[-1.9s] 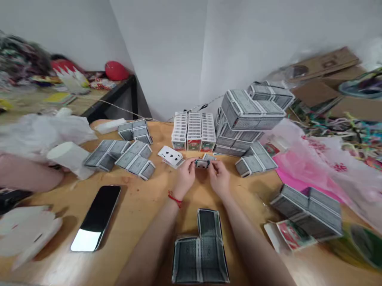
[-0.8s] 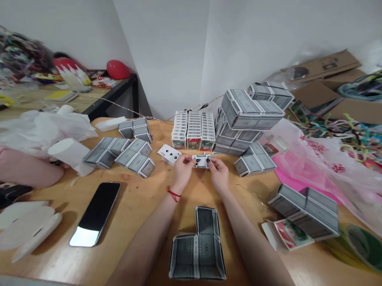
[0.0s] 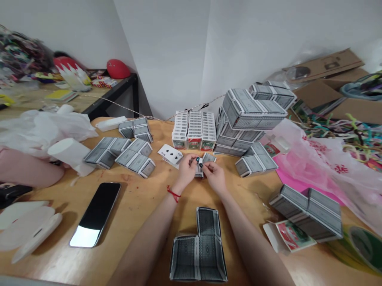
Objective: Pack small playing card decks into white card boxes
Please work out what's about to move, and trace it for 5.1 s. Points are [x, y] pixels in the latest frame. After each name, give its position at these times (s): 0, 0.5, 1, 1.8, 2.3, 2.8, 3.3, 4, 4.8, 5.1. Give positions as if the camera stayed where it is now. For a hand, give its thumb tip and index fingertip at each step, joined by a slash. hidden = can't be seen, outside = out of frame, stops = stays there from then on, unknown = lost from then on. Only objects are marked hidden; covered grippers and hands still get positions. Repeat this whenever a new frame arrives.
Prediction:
left hand: [196, 160]/[198, 158] [195, 161]/[198, 157] [197, 160]/[198, 157] [198, 162]/[200, 159] [200, 163]/[203, 160] [198, 162]/[201, 162] [197, 163]/[200, 163] [197, 157]/[202, 159] [201, 159]/[202, 164] [203, 162]/[208, 162]
right hand: [202, 166]/[202, 168] [207, 164]/[207, 162] [209, 163]/[209, 159] [209, 165]/[207, 162] [212, 165]/[209, 161] [210, 165]/[207, 163] [207, 164]/[207, 164] [206, 165]/[206, 169] [207, 165]/[204, 166] [212, 164]/[209, 164]

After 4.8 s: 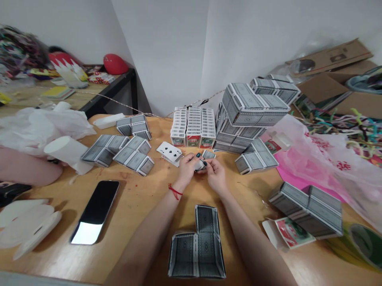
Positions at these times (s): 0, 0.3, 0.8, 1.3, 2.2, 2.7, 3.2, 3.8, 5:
left hand: [200, 156]/[200, 162] [202, 160]/[207, 159] [201, 162]/[203, 161] [193, 162]/[200, 159] [196, 163]/[200, 160] [198, 163]/[201, 160] [199, 161]/[201, 160] [201, 165]/[204, 163] [197, 160]/[201, 159]

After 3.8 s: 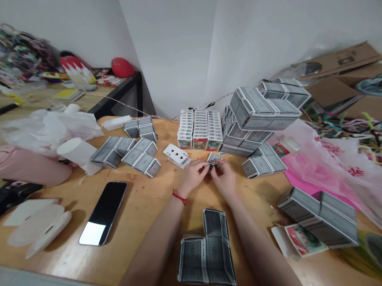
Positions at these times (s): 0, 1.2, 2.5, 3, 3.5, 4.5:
left hand: [208, 168]/[211, 166] [204, 163]/[208, 162] [205, 167]/[209, 159] [204, 168]/[208, 159] [207, 166]/[212, 161] [207, 166]/[210, 157]
right hand: [213, 168]/[214, 161] [216, 169]/[211, 164] [213, 165]/[212, 163] [211, 167]/[209, 165] [215, 165]/[213, 164] [218, 162]/[218, 160]

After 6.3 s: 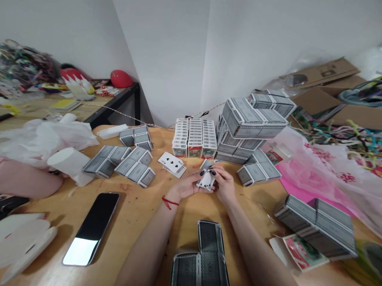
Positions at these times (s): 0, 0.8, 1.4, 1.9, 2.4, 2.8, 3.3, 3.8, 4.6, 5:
folded playing cards: [207, 180] [211, 171] [207, 172] [209, 171] [210, 171] [208, 169] stops
left hand: [204, 176]/[210, 173] [210, 180]/[205, 179] [205, 177]/[207, 169] [207, 182]/[208, 183] [208, 181]/[210, 179] [206, 179]/[209, 178] [204, 178]/[207, 175] [205, 181]/[207, 181] [203, 173]/[203, 163] [207, 179]/[206, 164]
right hand: [212, 173]/[211, 171] [216, 169]/[216, 170] [205, 176]/[207, 165] [212, 173]/[209, 162] [214, 171]/[210, 163] [210, 172]/[211, 163] [208, 171]/[206, 166] [210, 171]/[210, 166] [203, 178]/[215, 160] [213, 170]/[218, 160]

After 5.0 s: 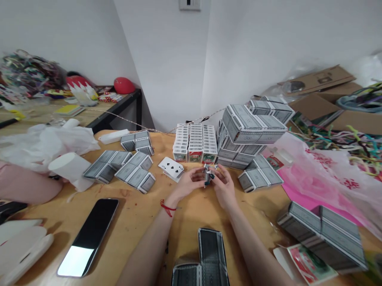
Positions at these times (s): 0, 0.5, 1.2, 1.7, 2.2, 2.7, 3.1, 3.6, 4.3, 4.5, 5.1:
right hand: [214, 176]/[219, 165] [217, 177]/[220, 163] [212, 175]/[207, 175] [212, 176]/[206, 175] [211, 176]/[207, 175] [213, 177]/[210, 178] [214, 177]/[211, 178] [211, 177]/[207, 178] [213, 176]/[208, 174] [208, 179]/[209, 170] [208, 181]/[207, 174]

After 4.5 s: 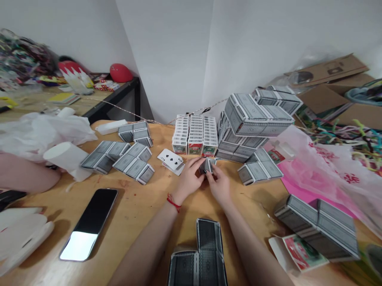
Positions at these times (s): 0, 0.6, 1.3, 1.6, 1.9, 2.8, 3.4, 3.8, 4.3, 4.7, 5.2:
folded playing cards: [207, 166] [206, 167] [207, 166] [207, 168] [206, 169] [205, 177] [207, 176] [206, 176] [207, 173] [208, 173] [207, 163]
left hand: [202, 173]/[206, 159] [203, 174]/[207, 160] [202, 168]/[203, 165] [201, 166]/[202, 165] [200, 167]/[201, 167] [203, 166]/[204, 177] [205, 170]/[204, 176] [202, 166]/[202, 177] [201, 166]/[202, 177] [206, 170]/[200, 181] [183, 164]/[183, 167]
right hand: [207, 172]/[208, 163] [207, 173]/[206, 167] [210, 172]/[207, 168] [210, 173]/[206, 168] [209, 173]/[206, 170] [211, 169]/[208, 175] [210, 169]/[207, 178] [212, 168]/[207, 181] [216, 167]/[209, 179] [213, 169]/[211, 181] [213, 167]/[224, 160]

